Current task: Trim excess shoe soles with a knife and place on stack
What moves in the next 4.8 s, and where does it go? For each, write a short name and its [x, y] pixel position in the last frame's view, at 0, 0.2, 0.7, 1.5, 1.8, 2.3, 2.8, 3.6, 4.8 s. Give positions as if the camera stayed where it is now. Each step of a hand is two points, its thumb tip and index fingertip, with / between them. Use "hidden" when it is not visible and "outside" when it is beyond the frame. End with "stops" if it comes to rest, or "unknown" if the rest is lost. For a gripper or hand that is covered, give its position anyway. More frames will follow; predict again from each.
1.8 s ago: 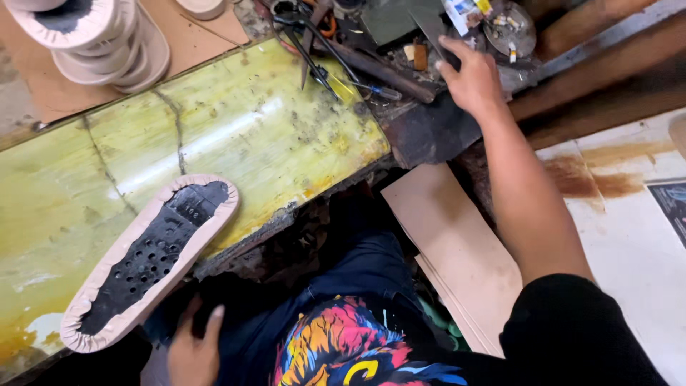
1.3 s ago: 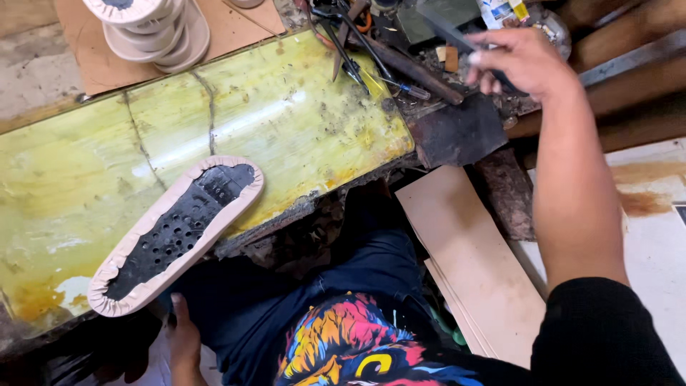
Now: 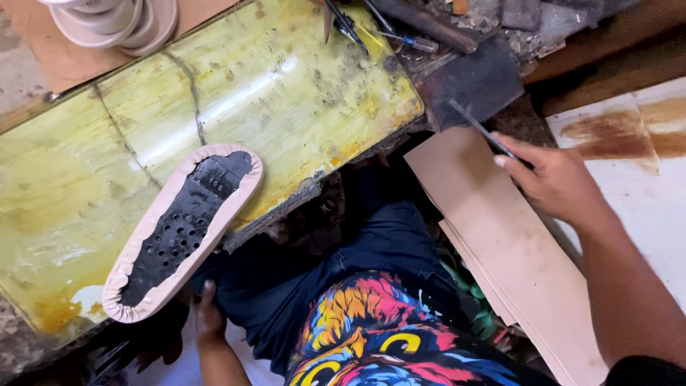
knife with black handle: [493, 139] [552, 84] [507, 153] [317, 155] [286, 166] [191, 99] [279, 110] [256, 95] [289, 98]
pink-wrapped sole with black underside: [184, 232] [184, 232] [184, 232] [184, 232] [184, 232] [172, 237] [175, 229] [171, 234] [239, 254]
left hand: [210, 280]/[205, 280] [208, 283]/[202, 282] [225, 267]/[196, 258] [344, 225]/[351, 213] [343, 222]/[350, 211] [210, 273]/[145, 221] [206, 266]/[173, 210] [200, 267]/[174, 211] [275, 277]/[213, 241]
right hand: [511, 156]/[498, 137] [524, 114]/[539, 91] [503, 165]/[489, 157] [336, 161]/[303, 168] [267, 174]/[276, 114] [155, 114]/[200, 132] [233, 152]/[236, 154] [226, 143]/[238, 148] [253, 146]/[260, 149]

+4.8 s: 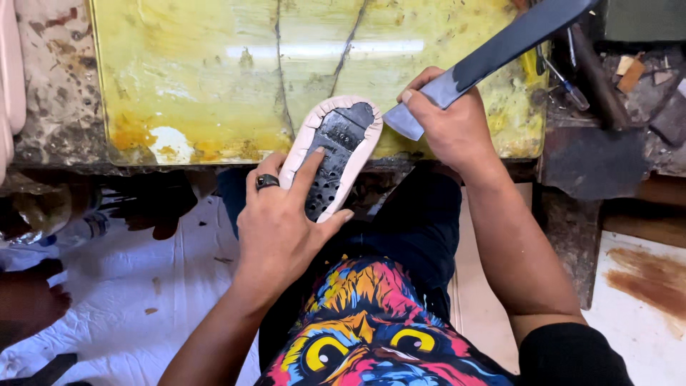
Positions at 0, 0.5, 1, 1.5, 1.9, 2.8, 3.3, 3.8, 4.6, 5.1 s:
knife with black handle: [472, 70] [461, 56] [473, 110] [448, 20] [429, 6] [463, 56] [481, 134] [605, 168] [538, 187] [516, 130]
pink-wrapped sole with black underside: [324, 177] [348, 205] [350, 203] [361, 148] [362, 141] [369, 142] [374, 142] [359, 129] outside outside
left hand: [345, 217]/[318, 152] [326, 199]/[306, 170] [325, 201]/[308, 181] [340, 167]/[320, 149] [311, 158]/[308, 137] [329, 69]/[331, 66] [335, 179]/[338, 183] [366, 218]/[355, 173] outside outside
right hand: [404, 92]/[406, 99] [399, 94]/[396, 93] [400, 123]/[398, 123] [391, 47]/[394, 47] [385, 44]/[385, 48] [389, 94]/[386, 96] [422, 123]/[417, 122] [563, 144]/[554, 137] [489, 167]/[482, 163] [470, 107]/[468, 108]

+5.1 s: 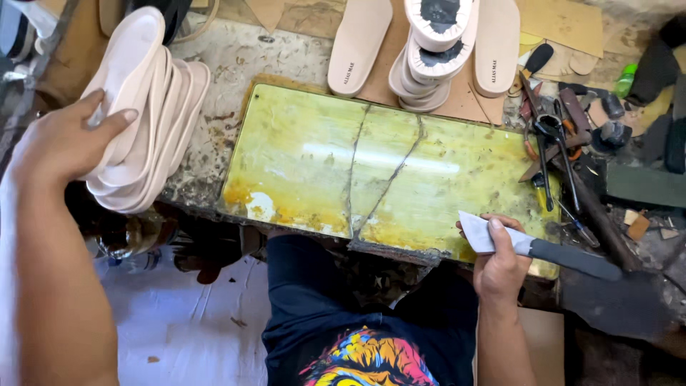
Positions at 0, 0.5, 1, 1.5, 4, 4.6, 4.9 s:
knife with black handle: [533, 248] [539, 250] [577, 274] [548, 251] [454, 238] [495, 178] [491, 180]
pink-wrapped sole with black underside: [116, 91] [255, 156] [380, 214] [367, 188] [353, 170] [361, 160] [362, 167]
right hand: [494, 223]/[493, 223] [502, 227]/[499, 227] [544, 246]/[541, 244] [512, 225]/[507, 224] [395, 226]/[389, 223] [438, 192]/[435, 196] [439, 194]/[434, 198]

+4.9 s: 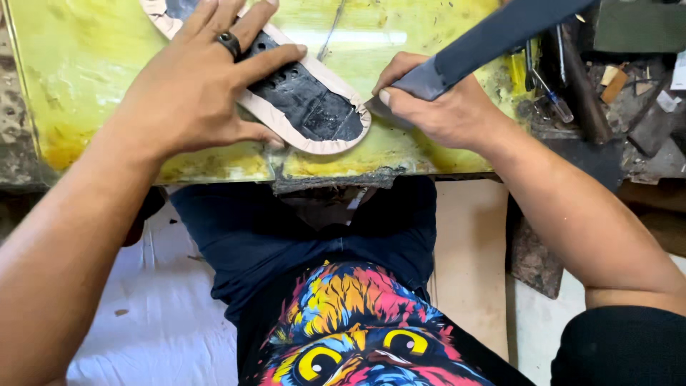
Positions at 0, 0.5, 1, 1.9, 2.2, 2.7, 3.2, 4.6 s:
knife with black handle: [461, 59] [474, 89] [475, 117] [602, 177] [435, 175] [545, 136] [658, 93] [564, 242]
pink-wrapped sole with black underside: [263, 66] [246, 83] [246, 138] [279, 121] [282, 126] stops
left hand: [274, 141]/[302, 47] [274, 155]/[292, 70] [287, 186]/[276, 106] [354, 159]/[301, 86] [446, 248]/[457, 216] [461, 273]/[471, 197] [264, 225]/[254, 202] [192, 186]/[181, 176]
right hand: [386, 95]/[380, 102] [394, 109]/[380, 115] [395, 126]/[381, 129] [544, 112]/[542, 100] [422, 102]/[423, 95] [511, 163]/[564, 110] [638, 107]/[666, 72] [567, 249]/[561, 226]

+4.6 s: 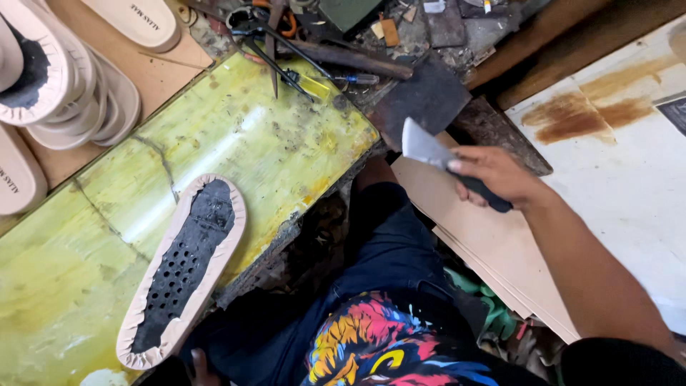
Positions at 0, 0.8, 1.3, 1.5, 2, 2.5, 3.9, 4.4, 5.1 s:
knife with black handle: [452, 164] [430, 215] [243, 228] [251, 220] [187, 131] [251, 147] [281, 157] [229, 106] [263, 119]
pink-wrapped sole with black underside: [182, 270] [182, 270] [182, 270] [182, 270] [169, 266] [185, 276] [204, 278] [203, 256] [221, 245]
left hand: [193, 344]/[183, 343] [233, 349]/[227, 333] [277, 280]/[290, 268] [303, 255]/[316, 236] [183, 279]/[120, 254] [182, 262]/[157, 237] [192, 266]/[166, 237] [184, 251]/[159, 220] [200, 243]/[171, 221]
right hand: [457, 168]/[442, 155] [432, 230]/[425, 205] [268, 206]/[247, 188] [223, 237]/[229, 172] [169, 153]/[192, 173] [222, 189]/[214, 188] [239, 200]/[234, 205] [209, 143]/[211, 145] [234, 157]/[232, 162]

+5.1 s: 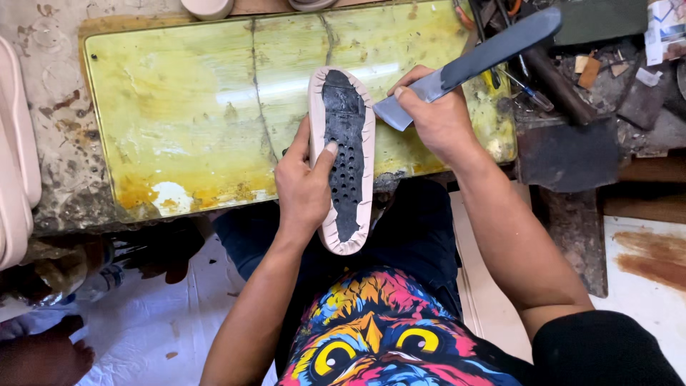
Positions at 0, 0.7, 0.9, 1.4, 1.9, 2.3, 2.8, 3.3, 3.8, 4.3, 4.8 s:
knife with black handle: [456, 73] [418, 21] [410, 15] [430, 51] [546, 132] [541, 141] [442, 62] [430, 64] [450, 83] [466, 106] [506, 139]
pink-wrapped sole with black underside: [342, 159] [349, 117] [351, 124] [352, 121] [353, 121] [348, 115] [324, 103] [326, 104] [324, 109] [325, 109] [317, 102]
left hand: [331, 145]/[317, 111] [348, 121]/[303, 97] [329, 169]/[318, 145] [323, 118]/[307, 62] [319, 109]/[283, 49] [357, 178]/[388, 105] [329, 152]/[316, 55] [331, 155]/[317, 57] [329, 157]/[314, 57] [330, 152]/[316, 57] [339, 148]/[309, 53]
right hand: [401, 91]/[397, 94] [377, 45]/[378, 50] [372, 54]/[367, 61] [378, 81]/[374, 83] [484, 101]/[488, 103] [477, 131]/[477, 131] [374, 95]/[374, 95] [371, 109]/[370, 116] [384, 116]/[382, 116] [395, 132]/[392, 133] [426, 141]/[425, 137]

